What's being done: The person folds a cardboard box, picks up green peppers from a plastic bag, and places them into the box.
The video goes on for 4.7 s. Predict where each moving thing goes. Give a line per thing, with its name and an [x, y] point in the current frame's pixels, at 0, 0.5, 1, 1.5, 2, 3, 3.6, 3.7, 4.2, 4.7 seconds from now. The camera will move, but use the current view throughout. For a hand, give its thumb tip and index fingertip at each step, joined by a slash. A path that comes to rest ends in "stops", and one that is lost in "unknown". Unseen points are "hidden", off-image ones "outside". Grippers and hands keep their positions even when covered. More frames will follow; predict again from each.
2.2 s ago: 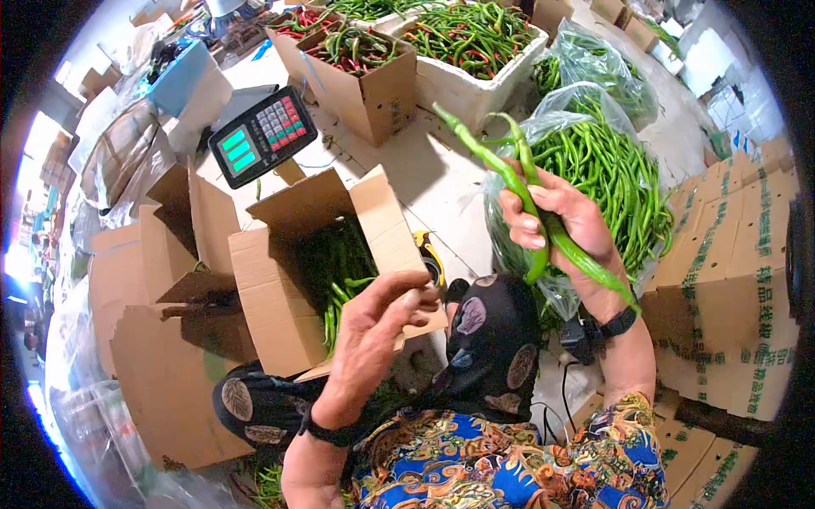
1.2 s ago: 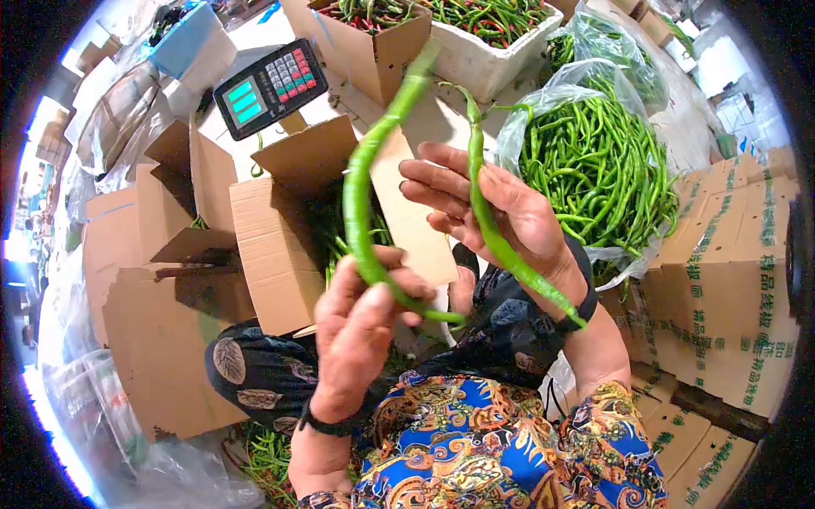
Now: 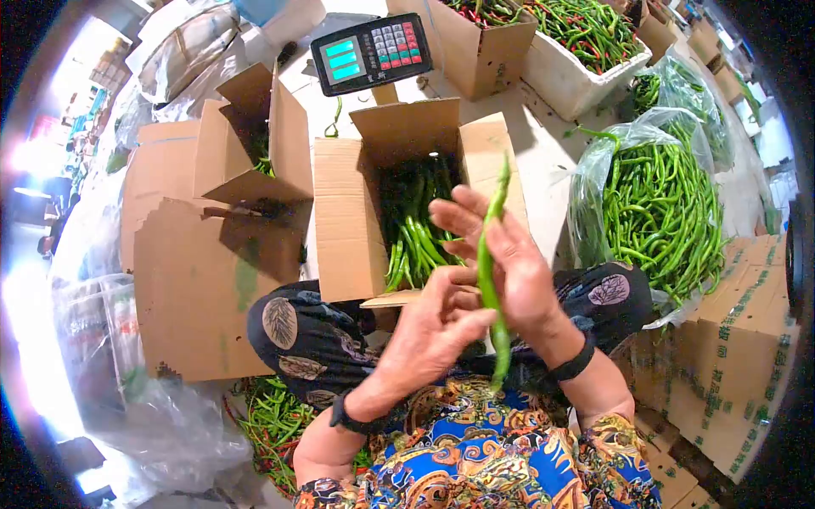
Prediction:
long green pepper: [486, 274] [214, 332] hidden hidden hidden hidden hidden hidden hidden hidden
left hand: [475, 305]/[469, 278] [239, 357]/[238, 346] unknown
right hand: [500, 216]/[464, 190] [654, 240]/[643, 218] unknown

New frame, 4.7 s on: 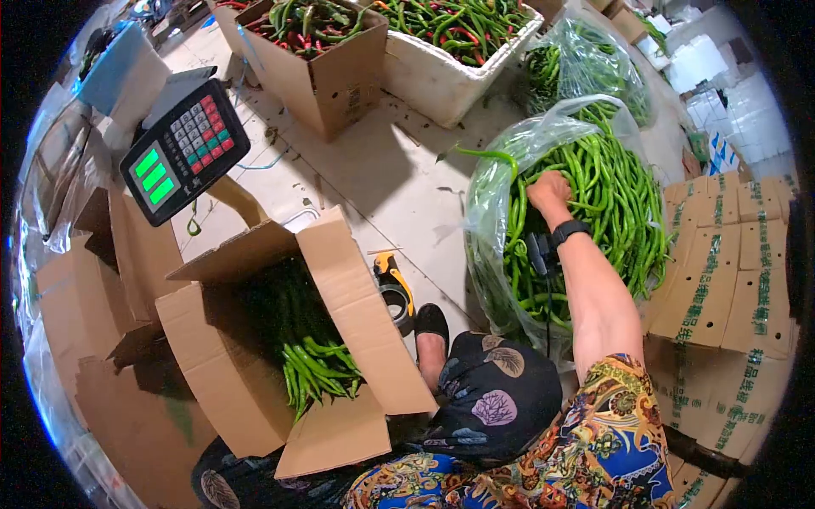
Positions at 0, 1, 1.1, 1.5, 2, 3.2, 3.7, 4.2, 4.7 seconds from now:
bunch of green peppers: hidden [589, 251] [599, 260] [626, 308] [667, 349] [368, 500] outside [203, 493] [218, 501]
slender green pepper: hidden hidden hidden hidden hidden hidden hidden [208, 505] outside
left hand: [238, 474]/[234, 466] [241, 476]/[237, 468] [241, 477]/[238, 469] [239, 478]/[237, 469] [183, 499]/[175, 484] outside outside outside/[152, 496] outside
right hand: [531, 187]/[550, 181] [580, 219]/[578, 227] [594, 242]/[590, 242] [627, 326]/[618, 292] [669, 359]/[661, 335] outside/[378, 493] outside outside/[226, 504] outside/[228, 498]

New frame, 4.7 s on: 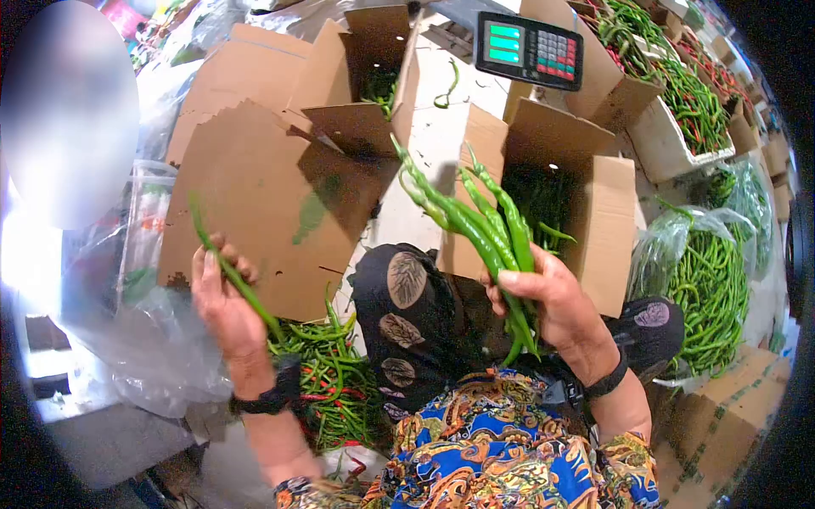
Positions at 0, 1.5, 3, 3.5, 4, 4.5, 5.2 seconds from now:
bunch of green peppers: [494, 244] [617, 282] [616, 305] [610, 309] [629, 316] [622, 307] [595, 315]
long green pepper: hidden [510, 208] [528, 211] stops
pair of curved green peppers: hidden hidden hidden hidden [581, 280] [565, 275] hidden
left hand: [220, 258]/[230, 243] [540, 201]/[532, 177] [590, 335]/[587, 308] [592, 331]/[590, 313] [576, 309]/[583, 299] [562, 314]/[569, 308] [300, 353]/[299, 340]
right hand: [502, 280]/[489, 256] [623, 287]/[605, 271] [622, 298]/[612, 265] [621, 298]/[608, 270] [623, 308]/[606, 286] [600, 328]/[588, 319] [602, 305]/[574, 293]

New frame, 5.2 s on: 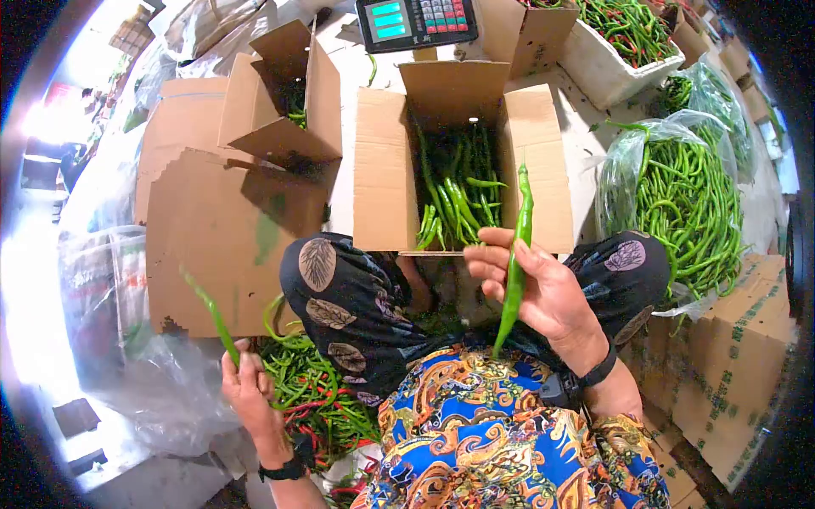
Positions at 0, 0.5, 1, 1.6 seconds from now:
bunch of green peppers: [518, 255] [514, 215] [450, 151] hidden
slender green pepper: [219, 324] [504, 193] [437, 154] hidden
left hand: [247, 355]/[247, 344] [503, 282]/[490, 238] [444, 178]/[440, 167] [535, 246]/[538, 234]
right hand: [521, 242]/[486, 236] [510, 219]/[489, 205] [656, 214]/[641, 206] [676, 193]/[670, 192]

